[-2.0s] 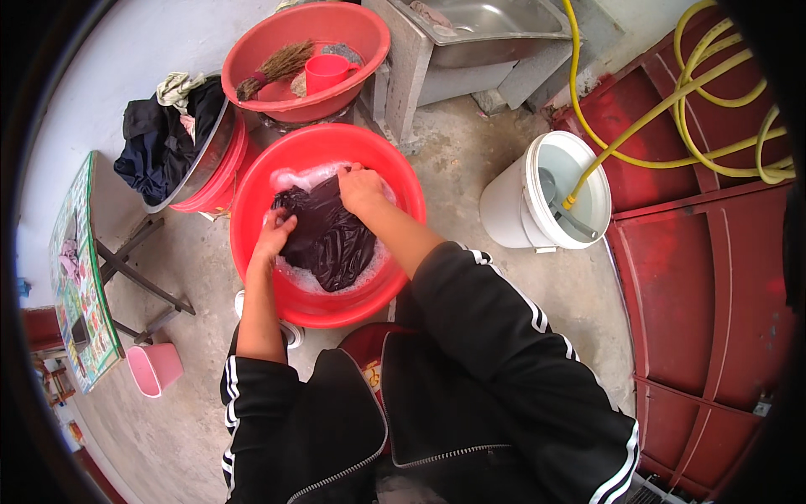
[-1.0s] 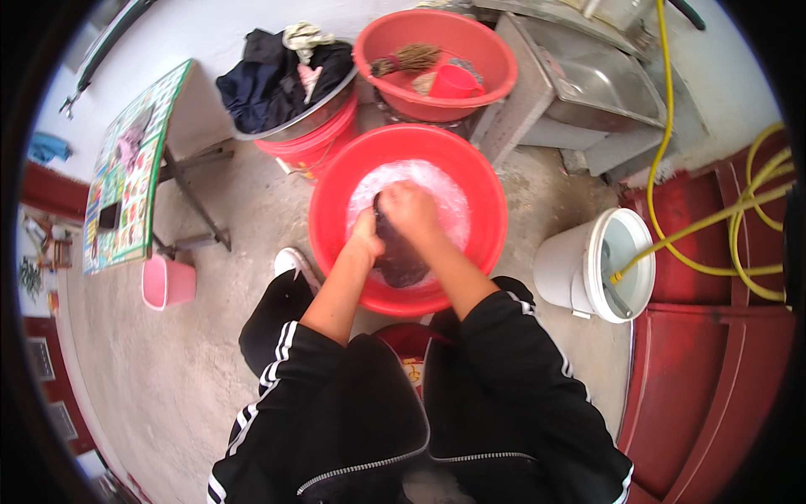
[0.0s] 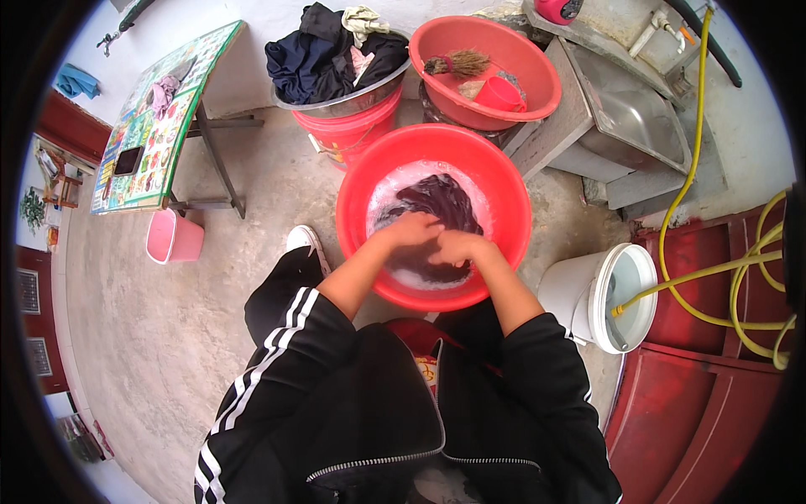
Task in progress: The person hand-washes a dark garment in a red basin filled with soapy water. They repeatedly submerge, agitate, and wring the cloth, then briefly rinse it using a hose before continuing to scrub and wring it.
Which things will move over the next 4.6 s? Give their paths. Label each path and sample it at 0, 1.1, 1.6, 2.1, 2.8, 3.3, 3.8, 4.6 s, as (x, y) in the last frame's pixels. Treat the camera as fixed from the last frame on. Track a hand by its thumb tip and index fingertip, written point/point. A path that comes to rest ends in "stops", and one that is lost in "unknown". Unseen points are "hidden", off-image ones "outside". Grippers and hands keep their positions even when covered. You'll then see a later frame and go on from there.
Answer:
dark wet garment: (435, 220) (420, 239) (428, 221) (431, 235) (425, 237) (427, 226) (440, 233) (420, 231)
left hand: (436, 227)/(433, 216) (410, 198)/(425, 205) (403, 192)/(407, 179) (402, 198)/(386, 184) (401, 190)/(420, 195) (402, 194)/(389, 174) (418, 246)/(407, 236) (423, 197)/(434, 199)
right hand: (437, 257)/(445, 255) (415, 199)/(430, 188) (463, 213)/(466, 198) (456, 202)/(464, 193) (386, 210)/(405, 201) (461, 205)/(472, 182) (458, 194)/(472, 177) (426, 193)/(435, 182)

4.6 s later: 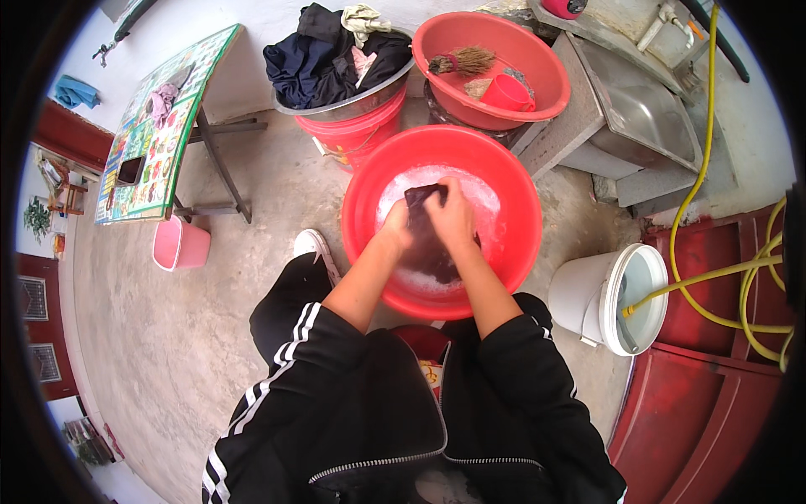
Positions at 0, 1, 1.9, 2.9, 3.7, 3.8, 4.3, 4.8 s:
dark wet garment: (428, 236) (441, 220) (433, 240) (449, 222) (470, 137) (458, 158) (440, 217) (439, 232)
left hand: (430, 201)/(441, 203) (421, 221)/(420, 197) (398, 194)/(414, 200) (425, 233)/(423, 207) (413, 118)/(424, 88) (410, 152)/(421, 127) (412, 257)/(417, 238) (422, 206)/(407, 175)
right hand: (433, 197)/(442, 185) (459, 221)/(465, 205) (373, 233)/(384, 214) (488, 163)/(489, 158) (548, 91)/(543, 79) (511, 128)/(509, 115) (455, 258)/(445, 237) (449, 199)/(464, 168)

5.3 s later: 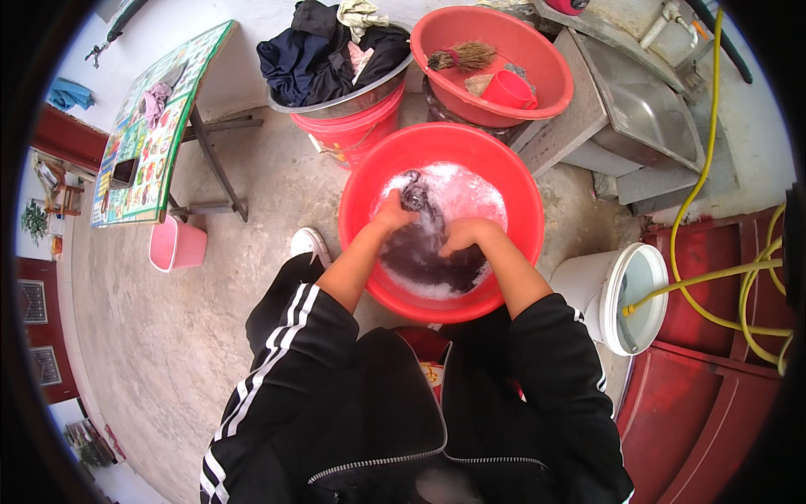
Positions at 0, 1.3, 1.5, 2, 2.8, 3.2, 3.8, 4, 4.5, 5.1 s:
left hand: (416, 216)/(400, 189) (418, 188)/(431, 192) (417, 191)/(432, 194) (402, 192)/(418, 196) (418, 249)/(405, 245) (413, 184)/(420, 193) (424, 199)/(440, 200) (426, 197)/(447, 199) (412, 177)/(431, 189) (436, 175)/(443, 186)
right hand: (443, 251)/(451, 240) (407, 204)/(413, 198) (405, 209)/(414, 208) (407, 197)/(415, 205) (460, 213)/(461, 198) (432, 202)/(448, 185) (437, 197)/(451, 192) (445, 196)/(437, 193) (435, 201)/(446, 187) (451, 185)/(444, 191)

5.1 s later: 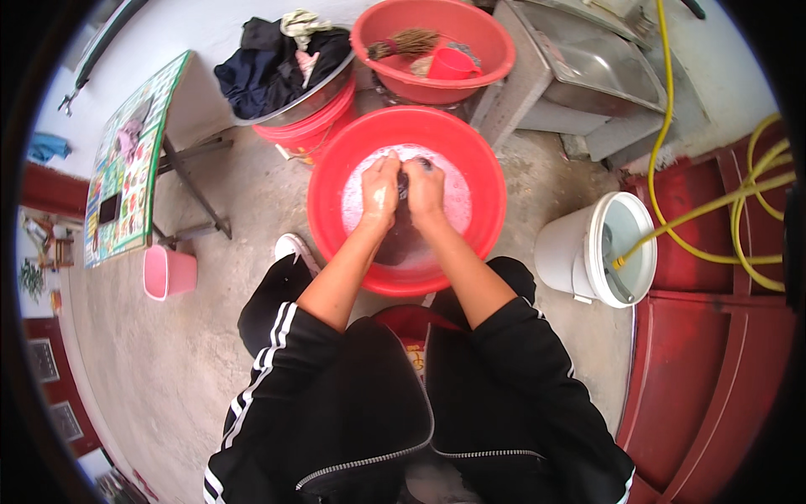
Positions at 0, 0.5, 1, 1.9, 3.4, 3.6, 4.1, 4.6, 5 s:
long-handled metal ladle: (611, 258) (611, 258) (611, 258) (597, 247) (638, 250) (674, 240) (732, 81) hidden hidden
left hand: (392, 154)/(401, 164) (358, 161)/(357, 164) (385, 242)/(377, 208) (374, 246)/(367, 208) (393, 242)/(384, 210) (391, 242)/(382, 211) (389, 244)/(379, 212) (386, 251)/(377, 217) (387, 253)/(377, 218)
right hand: (408, 161)/(402, 168) (425, 129)/(426, 142) (444, 170)/(446, 162) (586, 262)/(587, 263) (607, 318)/(616, 315) (626, 305)/(625, 307) (706, 152)/(704, 161) outside/(696, 5) outside/(691, 1)

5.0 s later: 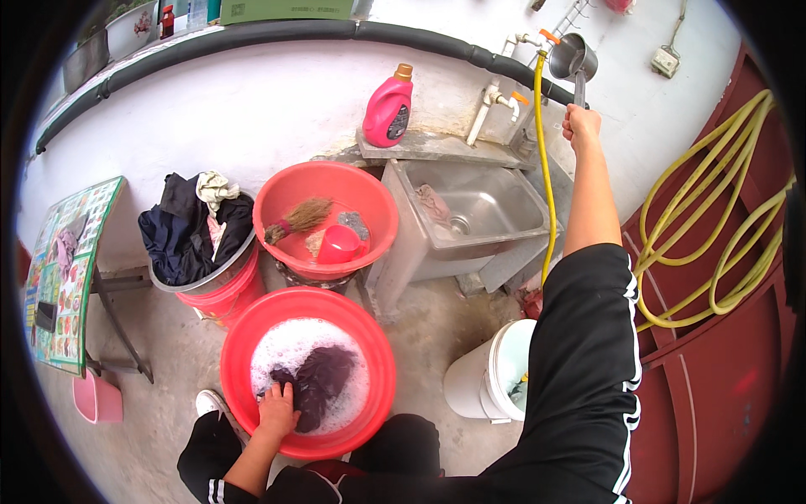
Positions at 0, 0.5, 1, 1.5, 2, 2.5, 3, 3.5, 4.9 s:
long-handled metal ladle: (574, 66) (580, 58) (571, 52) (571, 52) (602, 187) (562, 373) (520, 370) (517, 366) (492, 373)
right hand: (567, 105)/(568, 112) (569, 101)/(568, 108) (570, 92)/(570, 98) (564, 89)/(563, 95) (605, 282)/(605, 288) (587, 430)/(595, 412) (545, 410)/(547, 399) (534, 394)/(537, 386) (294, 354)/(303, 344)

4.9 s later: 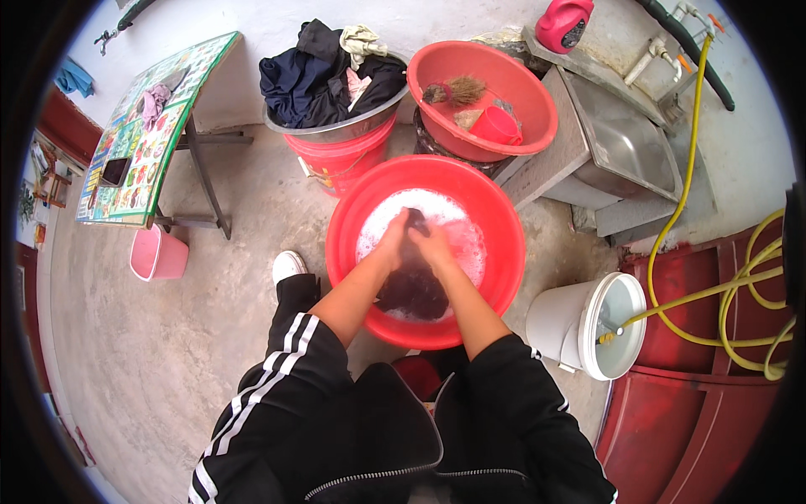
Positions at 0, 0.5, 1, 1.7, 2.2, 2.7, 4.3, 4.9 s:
dark wet garment: (413, 273) (414, 267) (425, 258) (418, 266) (404, 267) (421, 253) (414, 252) (425, 253)
left hand: (405, 206)/(422, 219) (416, 210)/(430, 215) (416, 202)/(436, 215) (411, 209)/(418, 205) (400, 195)/(408, 211) (401, 190)/(421, 201) (396, 191)/(427, 207) (419, 199)/(430, 212)
right hand: (409, 230)/(418, 222) (421, 218)/(427, 222) (437, 212)/(437, 221) (429, 244)/(428, 229) (396, 253)/(408, 244) (437, 202)/(429, 207) (419, 210)/(417, 205) (442, 214)/(453, 206)

